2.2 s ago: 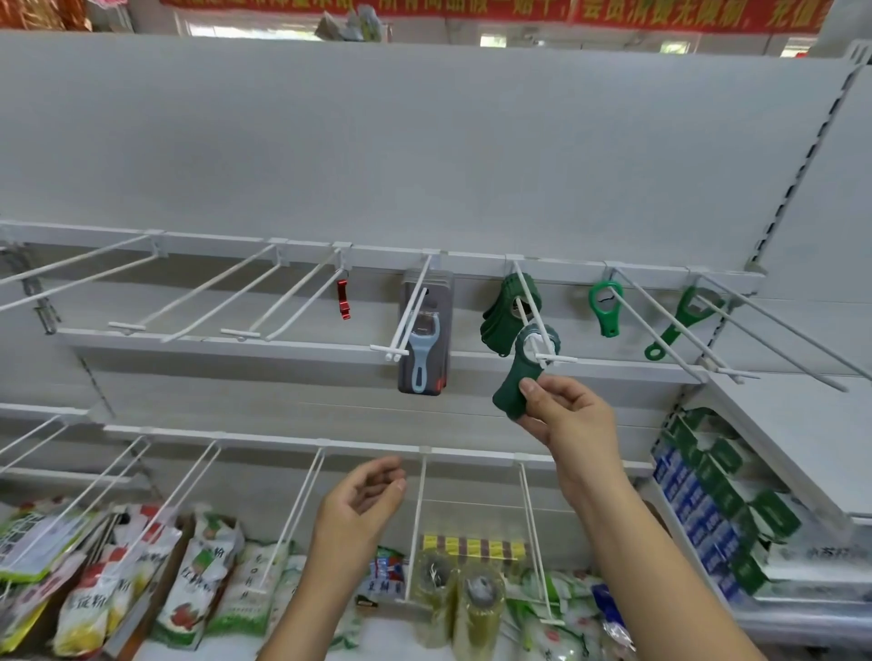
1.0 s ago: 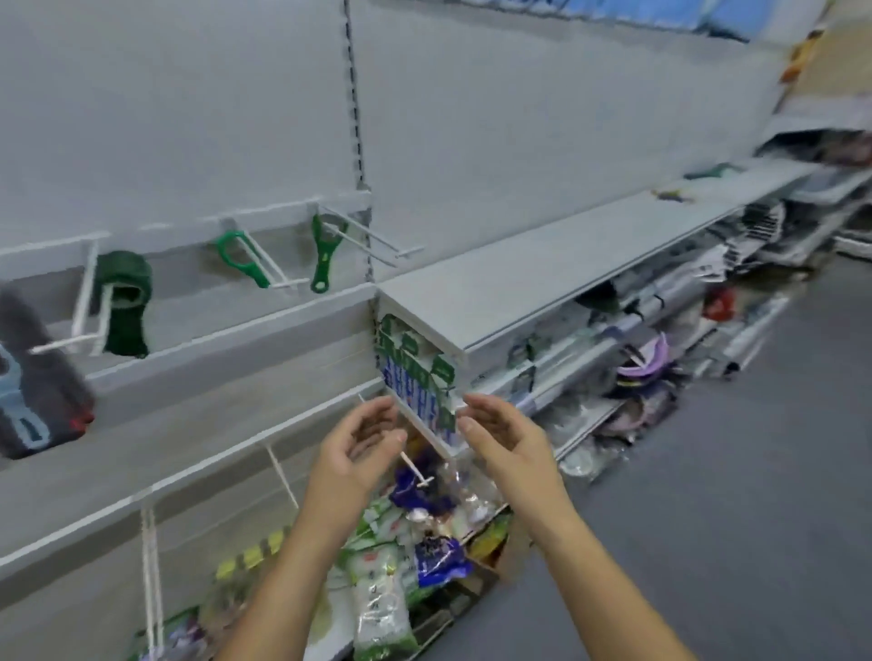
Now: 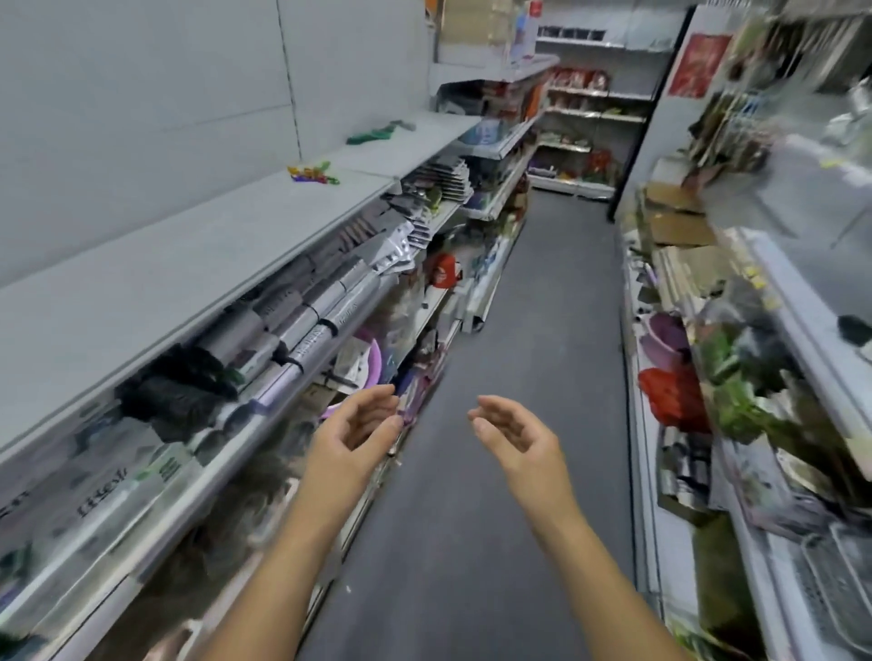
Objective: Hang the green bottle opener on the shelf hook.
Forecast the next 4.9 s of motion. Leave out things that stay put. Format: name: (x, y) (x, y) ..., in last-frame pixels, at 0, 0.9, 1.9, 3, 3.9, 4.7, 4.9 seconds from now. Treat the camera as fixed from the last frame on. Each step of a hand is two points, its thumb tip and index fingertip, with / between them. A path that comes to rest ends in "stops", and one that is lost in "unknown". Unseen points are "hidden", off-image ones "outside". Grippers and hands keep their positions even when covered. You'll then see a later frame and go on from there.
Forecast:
bright green bottle opener: hidden (373, 135) (373, 135) (375, 138) (423, 163) (497, 340) (479, 418)
blue bottle opener: hidden hidden (403, 104) (381, 126) (411, 150) (451, 302) (421, 366)
left hand: (399, 426)/(397, 395) (431, 184)/(427, 174) (392, 117)/(384, 112) (382, 139)/(375, 139) (432, 169)/(424, 163) (506, 343)/(501, 346) (489, 415)/(485, 431)
right hand: (473, 427)/(475, 407) (460, 180)/(458, 172) (405, 113)/(401, 107) (387, 125)/(386, 131) (418, 159)/(411, 158) (453, 312)/(450, 311) (423, 374)/(420, 376)

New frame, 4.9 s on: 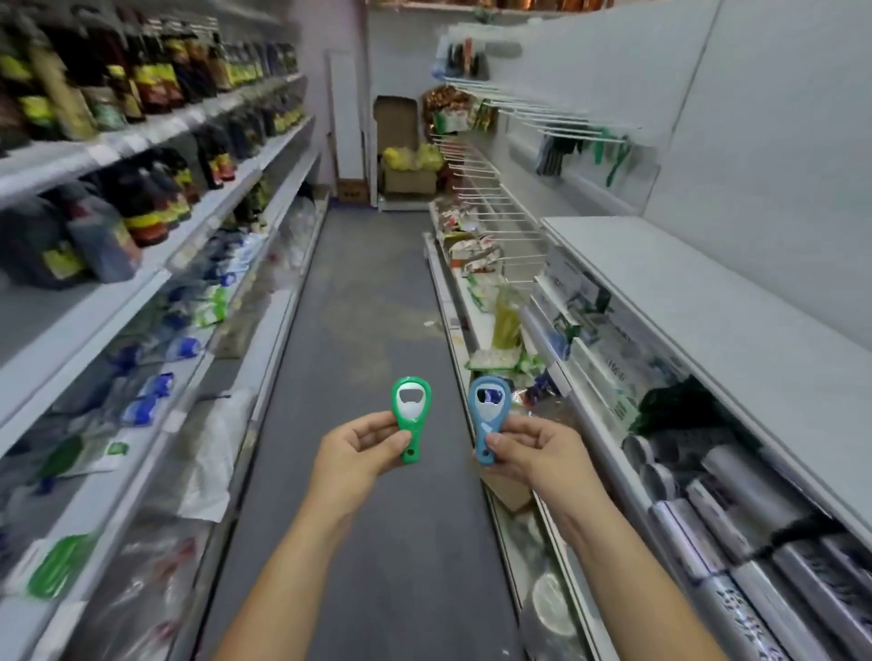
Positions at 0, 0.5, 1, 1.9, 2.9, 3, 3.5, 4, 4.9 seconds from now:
bright green bottle opener: (410, 417) (377, 265) (387, 203) (487, 168) (519, 162) (519, 162) (515, 164) stops
blue bottle opener: (488, 417) (420, 262) (416, 199) (504, 172) (526, 163) (526, 160) (520, 149) (530, 142) (599, 148)
left hand: (404, 442)/(402, 418) (373, 280)/(371, 268) (383, 214)/(383, 203) (480, 171)/(484, 166) (510, 164)/(515, 154) (510, 164)/(515, 155) (506, 167)/(512, 158) stops
right hand: (489, 443)/(486, 430) (423, 277)/(422, 270) (417, 211)/(417, 203) (499, 179)/(500, 174) (519, 165)/(523, 162) (519, 161)/(523, 159) (512, 151)/(517, 148) (520, 144)/(527, 140) (589, 151)/(589, 154)

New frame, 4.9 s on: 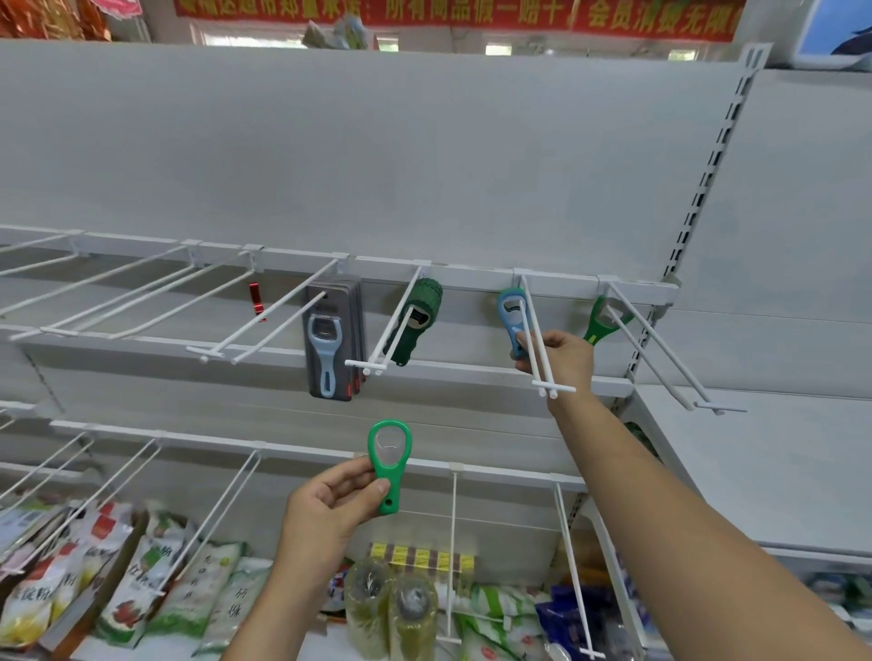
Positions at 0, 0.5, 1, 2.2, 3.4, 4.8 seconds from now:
bright green bottle opener: (390, 463) (417, 476) (455, 499) (539, 443) (517, 327) hidden
left hand: (384, 491)/(376, 460) (410, 507)/(405, 474) (449, 531)/(445, 492) (528, 471)/(523, 448) (515, 355)/(511, 351) outside
right hand: (521, 337)/(521, 341) (474, 437)/(465, 447) (459, 513)/(452, 497) (558, 558)/(556, 536) (620, 583)/(623, 563) outside

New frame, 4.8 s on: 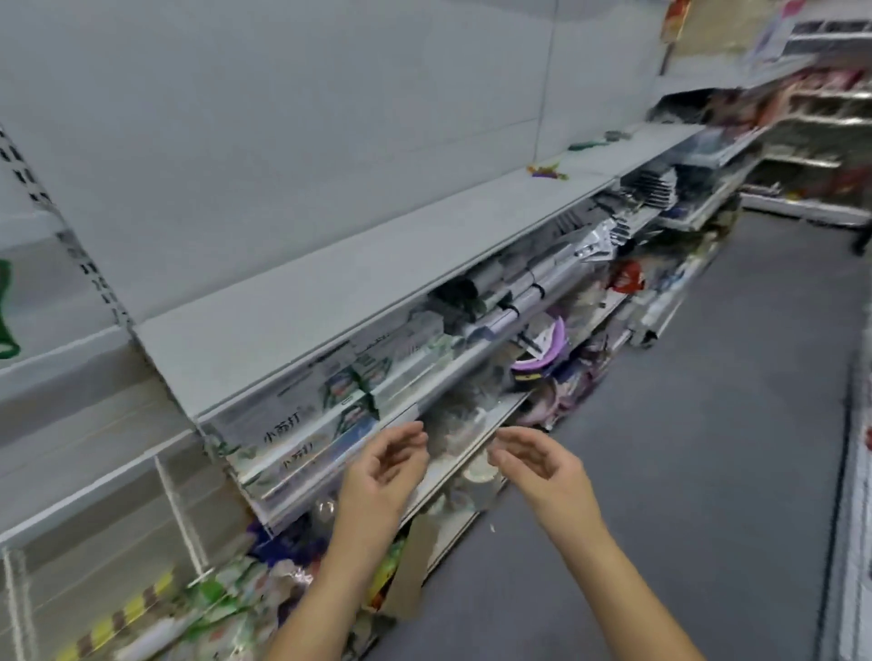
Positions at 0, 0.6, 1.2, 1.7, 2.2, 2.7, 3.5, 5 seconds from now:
dark green bottle opener: hidden hidden (570, 152) (570, 152) (570, 152) (570, 152) (570, 162) (585, 174)
left hand: (426, 456)/(426, 428) (645, 312)/(645, 297) (648, 197)/(647, 189) (648, 138)/(644, 135) (623, 123)/(618, 118) (607, 128)/(600, 124) (597, 143)/(589, 143) (620, 153)/(614, 155)
right hand: (493, 454)/(494, 436) (694, 322)/(696, 310) (676, 202)/(677, 196) (677, 145)/(675, 141) (646, 123)/(643, 120) (624, 119)/(620, 116) (615, 139)/(609, 140) (618, 151)/(613, 152)

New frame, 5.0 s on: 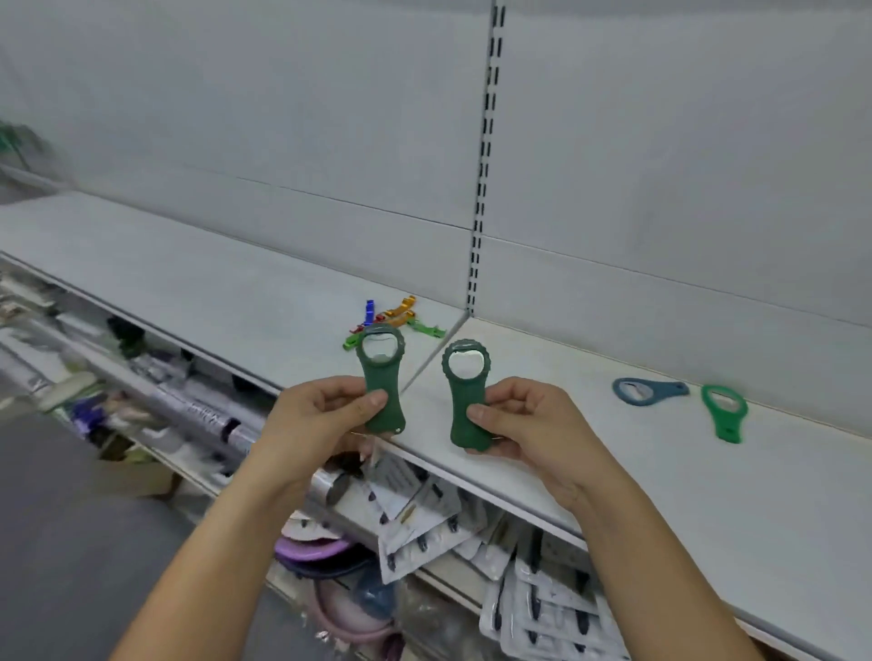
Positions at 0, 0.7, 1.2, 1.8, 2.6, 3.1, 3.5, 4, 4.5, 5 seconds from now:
dark green bottle opener: (469, 394) outside outside outside outside outside outside outside outside outside
dark green bottle opener: (383, 379) outside outside outside outside outside outside outside outside outside
left hand: (379, 399)/(383, 394) outside outside outside outside outside outside outside outside outside
right hand: (474, 417)/(478, 411) outside outside outside outside outside outside outside outside outside

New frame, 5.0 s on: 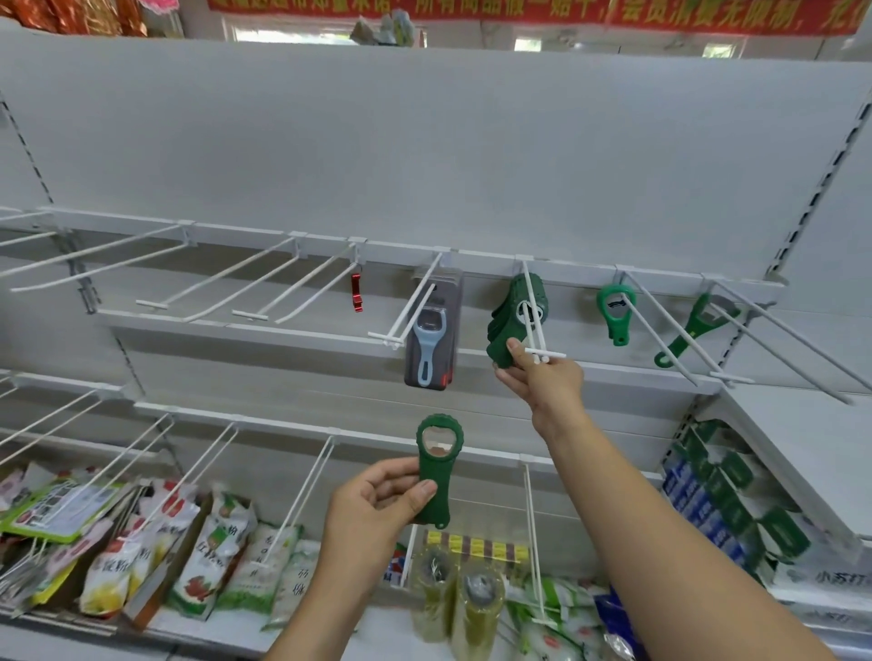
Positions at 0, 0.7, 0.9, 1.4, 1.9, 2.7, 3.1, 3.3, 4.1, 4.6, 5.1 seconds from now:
dark green bottle opener: (436, 469) (475, 496) (483, 507) (543, 419) (524, 388) (512, 336) (516, 329) (516, 329) hidden hidden hidden
left hand: (428, 493)/(423, 466) (468, 521)/(461, 488) (475, 531)/(469, 495) (444, 527)/(439, 500) (431, 531)/(429, 504) (405, 525)/(404, 496) (405, 507)/(403, 480) (449, 517)/(448, 486) outside outside outside
right hand: (509, 353)/(510, 352) (484, 516)/(481, 494) (488, 520)/(481, 511) (543, 438)/(537, 422) (520, 404)/(519, 394) (516, 352)/(517, 350) (505, 401)/(508, 401) (526, 499)/(528, 481) outside outside outside

